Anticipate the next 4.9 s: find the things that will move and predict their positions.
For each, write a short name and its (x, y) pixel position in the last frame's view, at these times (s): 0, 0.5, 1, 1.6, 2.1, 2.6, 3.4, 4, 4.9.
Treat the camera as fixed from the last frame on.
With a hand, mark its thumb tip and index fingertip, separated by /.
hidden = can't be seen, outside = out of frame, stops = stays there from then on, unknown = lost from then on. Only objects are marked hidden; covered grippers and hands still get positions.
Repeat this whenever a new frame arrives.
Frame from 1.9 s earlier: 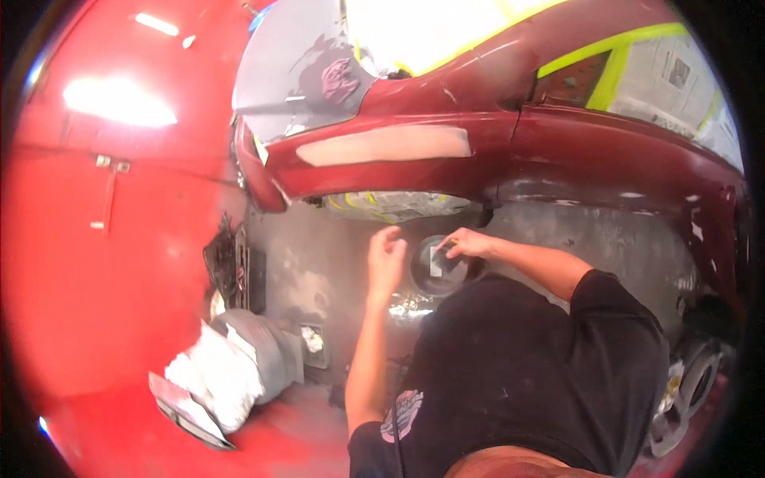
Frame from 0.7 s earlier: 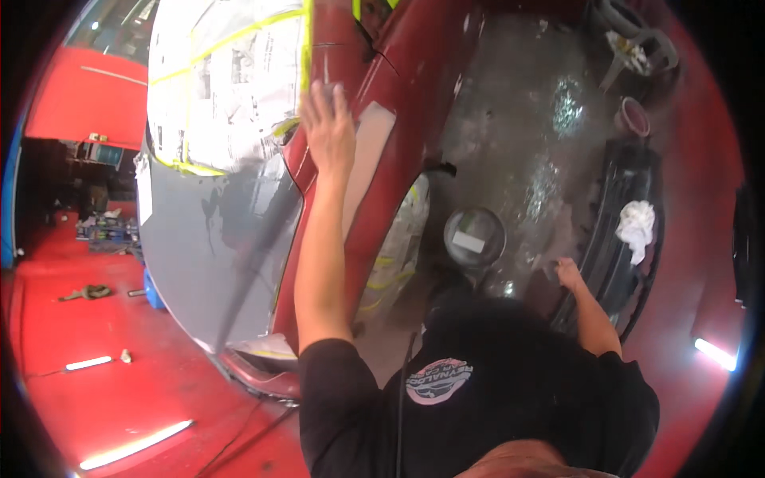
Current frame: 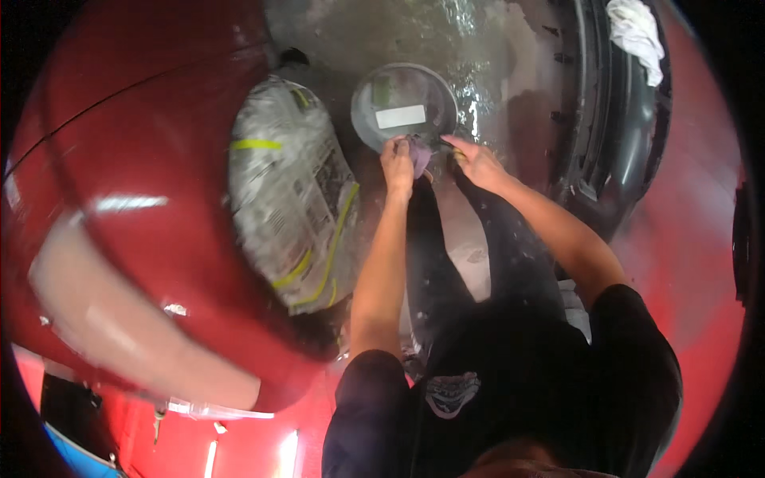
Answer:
purple cloth rag: (418, 155) (413, 113) (401, 190) (167, 393) (159, 365) stops
sanding block wrapped in sandpaper: (443, 147) (423, 103) (453, 135) (18, 254) (81, 298) (53, 286) (31, 197) (64, 293) (33, 307)
left hand: (403, 140)/(403, 135) (407, 124)/(406, 114) (396, 204)/(382, 180) (185, 404)/(156, 398) (182, 372)/(156, 375) (180, 372)/(154, 374) unknown
right hand: (457, 155)/(445, 138) (418, 119)/(417, 108) (447, 120)/(436, 115) unknown

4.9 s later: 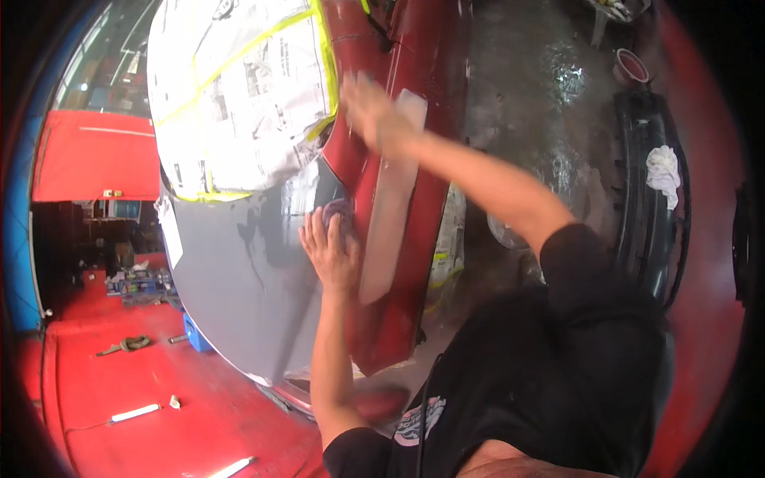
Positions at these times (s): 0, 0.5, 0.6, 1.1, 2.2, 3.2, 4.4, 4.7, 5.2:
sanding block wrapped in sandpaper: (355, 91) (363, 86) (364, 85) (335, 151) (393, 95) (359, 94) (359, 88) (347, 15) (354, 4)
right hand: (350, 117)/(341, 93) (357, 71)/(349, 50) (354, 122)/(346, 97) (348, 161)/(330, 143) (364, 128)/(372, 98) (353, 114)/(343, 88) (343, 102)/(353, 69) (333, 35)/(344, 9) (335, 15)/outside

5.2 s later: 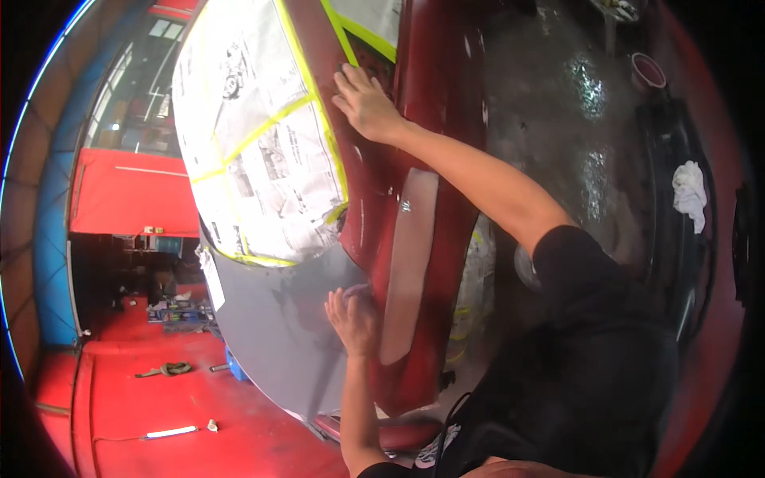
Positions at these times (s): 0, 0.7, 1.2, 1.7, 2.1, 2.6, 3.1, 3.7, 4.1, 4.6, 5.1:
purple cloth rag: (357, 299) (358, 302) (359, 299) (362, 297) (360, 296) (358, 293) (359, 294) (364, 279) (432, 251) (481, 229) (390, 258)
sanding block wrapped in sandpaper: (350, 81) (351, 117) (354, 132) (345, 89) (351, 126) (369, 118) (362, 171) (384, 196) (424, 204) (461, 174) (359, 105)
left hand: (368, 309)/(354, 294) (368, 312)/(354, 296) (367, 312)/(355, 297) (369, 309)/(357, 293) (364, 309)/(355, 293) (365, 308)/(354, 290) (365, 308)/(355, 290) (372, 289)/(369, 275) (417, 230)/(417, 217) (468, 197)/(469, 193) (358, 242)/(347, 238)
right hand: (334, 97)/(342, 66) (346, 132)/(352, 102) (355, 152)/(351, 117) (348, 113)/(339, 95) (356, 150)/(343, 119) (355, 157)/(367, 120) (361, 200)/(351, 173) (395, 211)/(386, 196) (425, 206)/(417, 202) (482, 177)/(466, 167) (365, 113)/(360, 106)

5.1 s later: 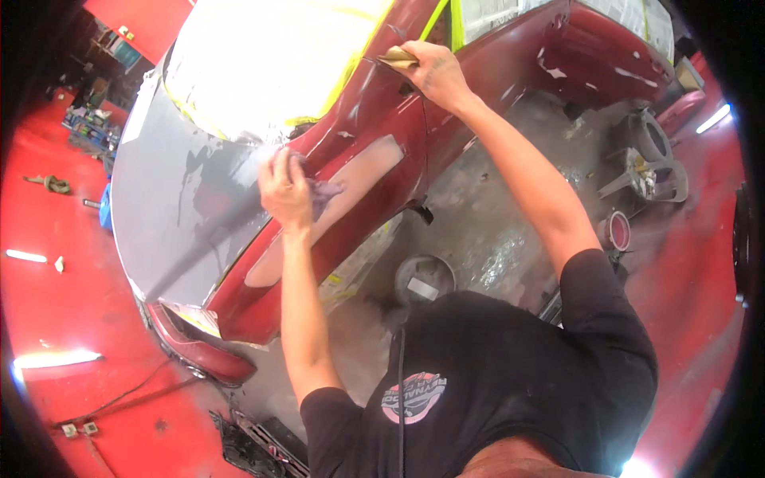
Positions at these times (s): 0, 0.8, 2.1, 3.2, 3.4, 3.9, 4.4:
purple cloth rag: (316, 194) (304, 192) (305, 195) (306, 195) (306, 198) (303, 195) (361, 139)
sanding block wrapped in sandpaper: (399, 57) (389, 65) (421, 72) (382, 60) (366, 60) (455, 172) (490, 365)
left hand: (299, 161)/(292, 151) (284, 167)/(278, 158) (280, 169)/(275, 158) (281, 168)/(276, 157) (279, 171)/(274, 160) (297, 183)/(283, 163) (373, 118)/(386, 101)
right hand: (398, 67)/(399, 59) (381, 64)/(388, 61) (418, 76)/(415, 67) (379, 58)/(376, 59) (370, 58)/(370, 58) (454, 193)/(456, 187) (488, 367)/(490, 364)

